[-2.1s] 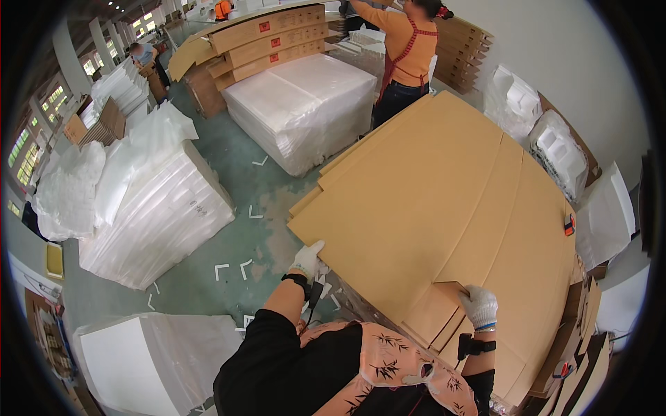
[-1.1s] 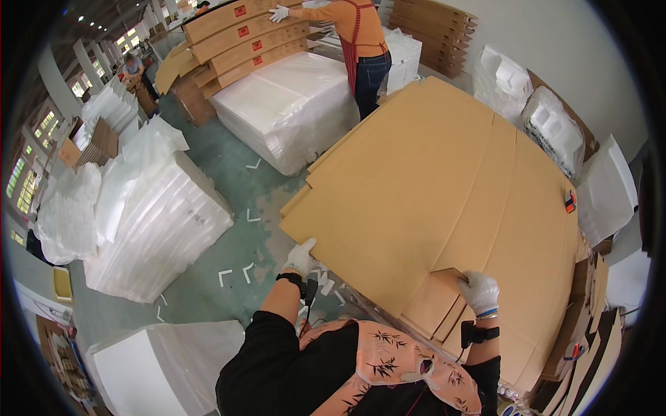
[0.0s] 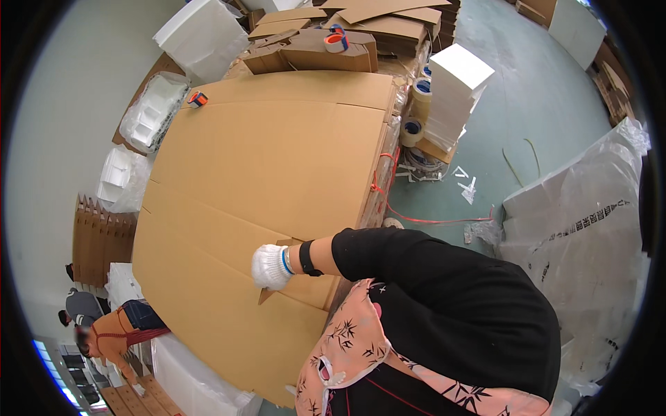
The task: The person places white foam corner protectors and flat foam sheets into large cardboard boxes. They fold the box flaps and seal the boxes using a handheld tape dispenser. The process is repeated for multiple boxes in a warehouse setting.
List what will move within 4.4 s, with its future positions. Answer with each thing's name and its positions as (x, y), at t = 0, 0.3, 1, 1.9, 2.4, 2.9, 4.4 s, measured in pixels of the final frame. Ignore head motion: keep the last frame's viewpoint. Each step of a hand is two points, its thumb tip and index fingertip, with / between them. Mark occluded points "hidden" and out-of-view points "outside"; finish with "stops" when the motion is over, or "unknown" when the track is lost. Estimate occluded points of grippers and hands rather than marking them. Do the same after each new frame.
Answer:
large cardboard box: (250, 203) (253, 206) (245, 224) (235, 221) (216, 199) (208, 132) (246, 165)
left hand: (281, 380)/(286, 371) (281, 381)/(286, 372) (276, 393)/(277, 382) (252, 410)/(251, 408) outside (259, 140)/(175, 122) (246, 221)/(263, 231)
right hand: (272, 285)/(270, 280) (275, 287)/(273, 283) (270, 280)/(268, 271) (265, 263)/(268, 252) (269, 238)/(270, 231) (293, 196)/(289, 193) (327, 123)/(324, 120)

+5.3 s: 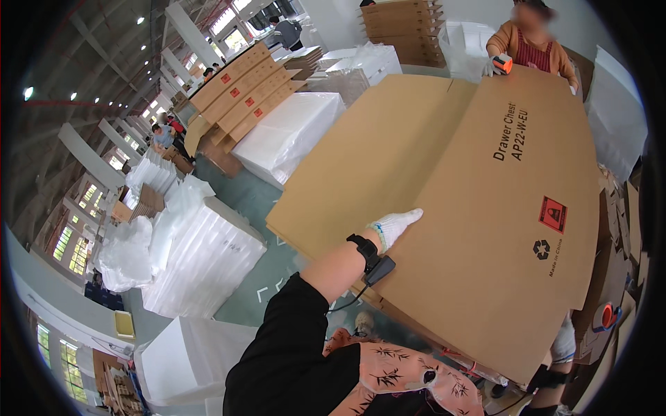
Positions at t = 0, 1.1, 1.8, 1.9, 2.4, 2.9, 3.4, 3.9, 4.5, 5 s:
large cardboard box: (499, 213) (505, 228) (502, 228) (500, 231) (509, 235) (494, 225) (494, 214) (503, 246) (518, 254) (499, 220)
orange and blue tape dispenser: (606, 317) (606, 313) (573, 282) (567, 299) (525, 275) (478, 249) (431, 225) (406, 291) (526, 404) (601, 309)
left hand: (420, 211)/(421, 222) (423, 226)/(444, 199) (423, 230)/(446, 203) (423, 231)/(446, 204) (436, 240)/(461, 211) (468, 261)/(493, 233) (471, 273)/(495, 245) (466, 263)/(486, 233) (398, 307)/(423, 277) (386, 277)/(392, 251)
right hand: (555, 313)/(556, 301) (608, 318)/(606, 330) (570, 276)/(569, 269) (566, 295)/(566, 285) (478, 304)/(488, 299) (458, 332)/(464, 323) (412, 234)/(418, 231) (416, 291)/(418, 285) (521, 407)/(530, 395) (595, 316)/(593, 315)

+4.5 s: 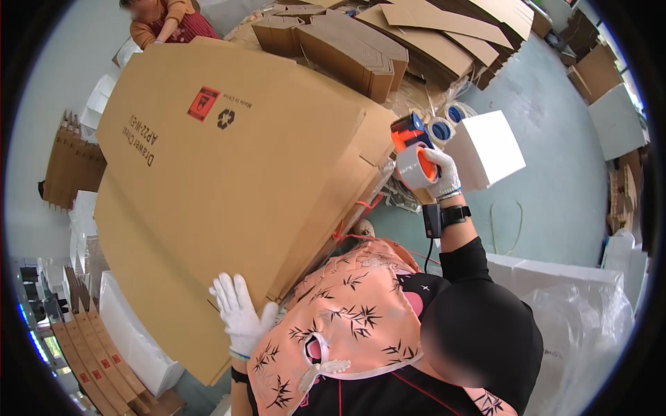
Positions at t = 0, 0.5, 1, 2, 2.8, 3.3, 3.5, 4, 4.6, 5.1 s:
large cardboard box: (229, 166) (190, 183) (161, 190) (191, 170) (189, 166) (179, 170) (166, 192) (173, 196) (182, 181) (183, 168)
orange and blue tape dispenser: (414, 156) (331, 57) (344, 51) stops
small folded cardboard insert: hidden hidden hidden (398, 88) (271, 103) (257, 80) (171, 165) (182, 285) (187, 269) (187, 269)
left hand: (260, 311)/(228, 284) (225, 320)/(198, 312) (181, 391)/(177, 393) (161, 368)/(154, 370) (229, 193)/(215, 178) (247, 212)/(238, 210) (178, 265)/(170, 256) (179, 289)/(162, 294) (182, 276)/(164, 270) (193, 279)/(184, 275)
right hand: (420, 160)/(408, 149) (339, 64)/(340, 66) (368, 53)/(382, 47) (381, 118)/(388, 110) (285, 132)/(286, 131) (300, 79)/(280, 65) (189, 139)/(199, 139) (173, 288)/(195, 275) (256, 135)/(254, 135) (248, 138)/(272, 131)

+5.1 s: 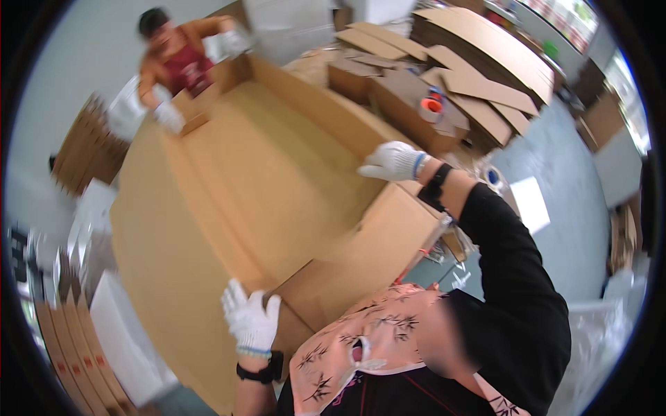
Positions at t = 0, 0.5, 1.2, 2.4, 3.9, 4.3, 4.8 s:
large cardboard box: (271, 182) (296, 160) (294, 152) (433, 227) stops
long cardboard strip: (458, 104) (470, 101) (469, 105) (322, 242) hidden hidden hidden
large clear plastic bag: (593, 343) (593, 343) (593, 343) hidden (556, 381) (572, 370) (576, 364)
left hand: (273, 300)/(259, 295) (265, 318)/(247, 311) (263, 326)/(249, 320) (257, 316)/(233, 300) (389, 299)/(399, 277) outside/(555, 413) unknown
right hand: (363, 170)/(379, 168) (498, 122)/(506, 126) (501, 141)/(502, 141) (393, 165)/(385, 166) (561, 410)/(560, 413) unknown

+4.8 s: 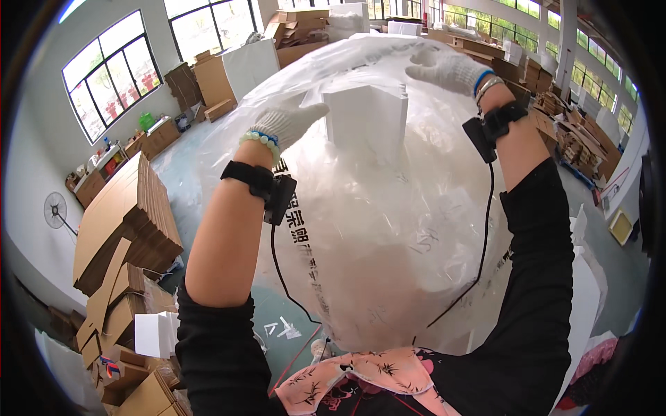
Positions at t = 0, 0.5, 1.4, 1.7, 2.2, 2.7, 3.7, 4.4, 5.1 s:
large clear plastic bag: (375, 198) (368, 180) (337, 137) (352, 152) (397, 212) (385, 207) (369, 219) (186, 357) (186, 357)
stack of white foam corner protectors: (366, 112) (386, 116) (434, 170) (463, 140) (443, 117) (486, 153) (458, 175) (467, 155) hidden
white foam corner protector: hidden hidden hidden hidden hidden (524, 147) (501, 142) (513, 116) hidden
white foam corner protector: hidden hidden hidden hidden hidden (508, 149) (484, 154) (493, 132) outside
left hand: (330, 109)/(307, 96) (343, 114)/(337, 110) (341, 136)/(360, 128) (331, 109)/(347, 89) (364, 152)/(378, 156) (322, 182)/(330, 175) (361, 303)/(375, 281) (158, 408)/(137, 388) unknown
right hand: (409, 68)/(417, 51) (410, 79)/(420, 74) (469, 135)/(469, 135) (503, 138)/(499, 142) (568, 159)/(561, 141) (512, 198)/(514, 186) (513, 134)/(521, 113) (511, 138)/(536, 108) unknown

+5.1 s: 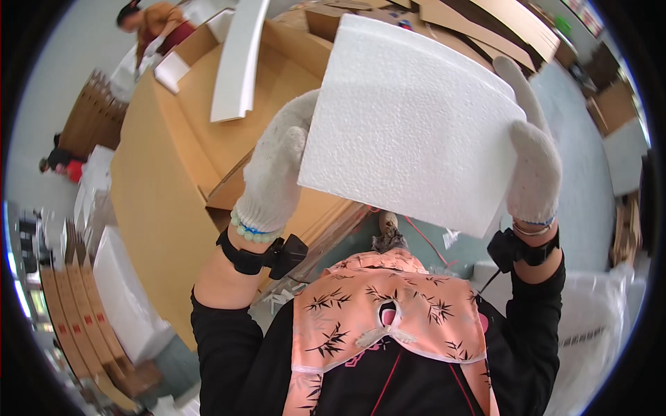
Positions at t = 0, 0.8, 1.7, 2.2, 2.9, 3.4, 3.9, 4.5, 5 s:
large cardboard box: (213, 146) (197, 106) (195, 119) (214, 126) (244, 99) (237, 95) (227, 99) (217, 117) (210, 113)
white foam corner protector: (408, 127) (225, 169) (210, 189) stops
white foam corner protector: (421, 104) (228, 156) (239, 150) (323, 82) (327, 86) stops
small flat white foam sheet: (517, 144) (517, 144) (517, 144) (517, 144) (520, 152) (522, 153) (521, 145) (254, 60) (260, 140)
left hand: (307, 128)/(325, 96) (197, 208)/(186, 209) (221, 198)/(196, 184) (215, 209)/(199, 191) (225, 226)/(210, 204) (212, 224)/(199, 202) (221, 231)/(205, 211) (229, 242)/(210, 221) (245, 266)/(221, 255)
right hand: (510, 121)/(494, 69) (207, 163)/(202, 135) (231, 127)/(236, 122) (317, 110)/(315, 107) (515, 150)/(543, 158) (500, 182)/(528, 163) (518, 179)/(532, 162) (339, 58)/(324, 33) (289, 127)/(277, 122)

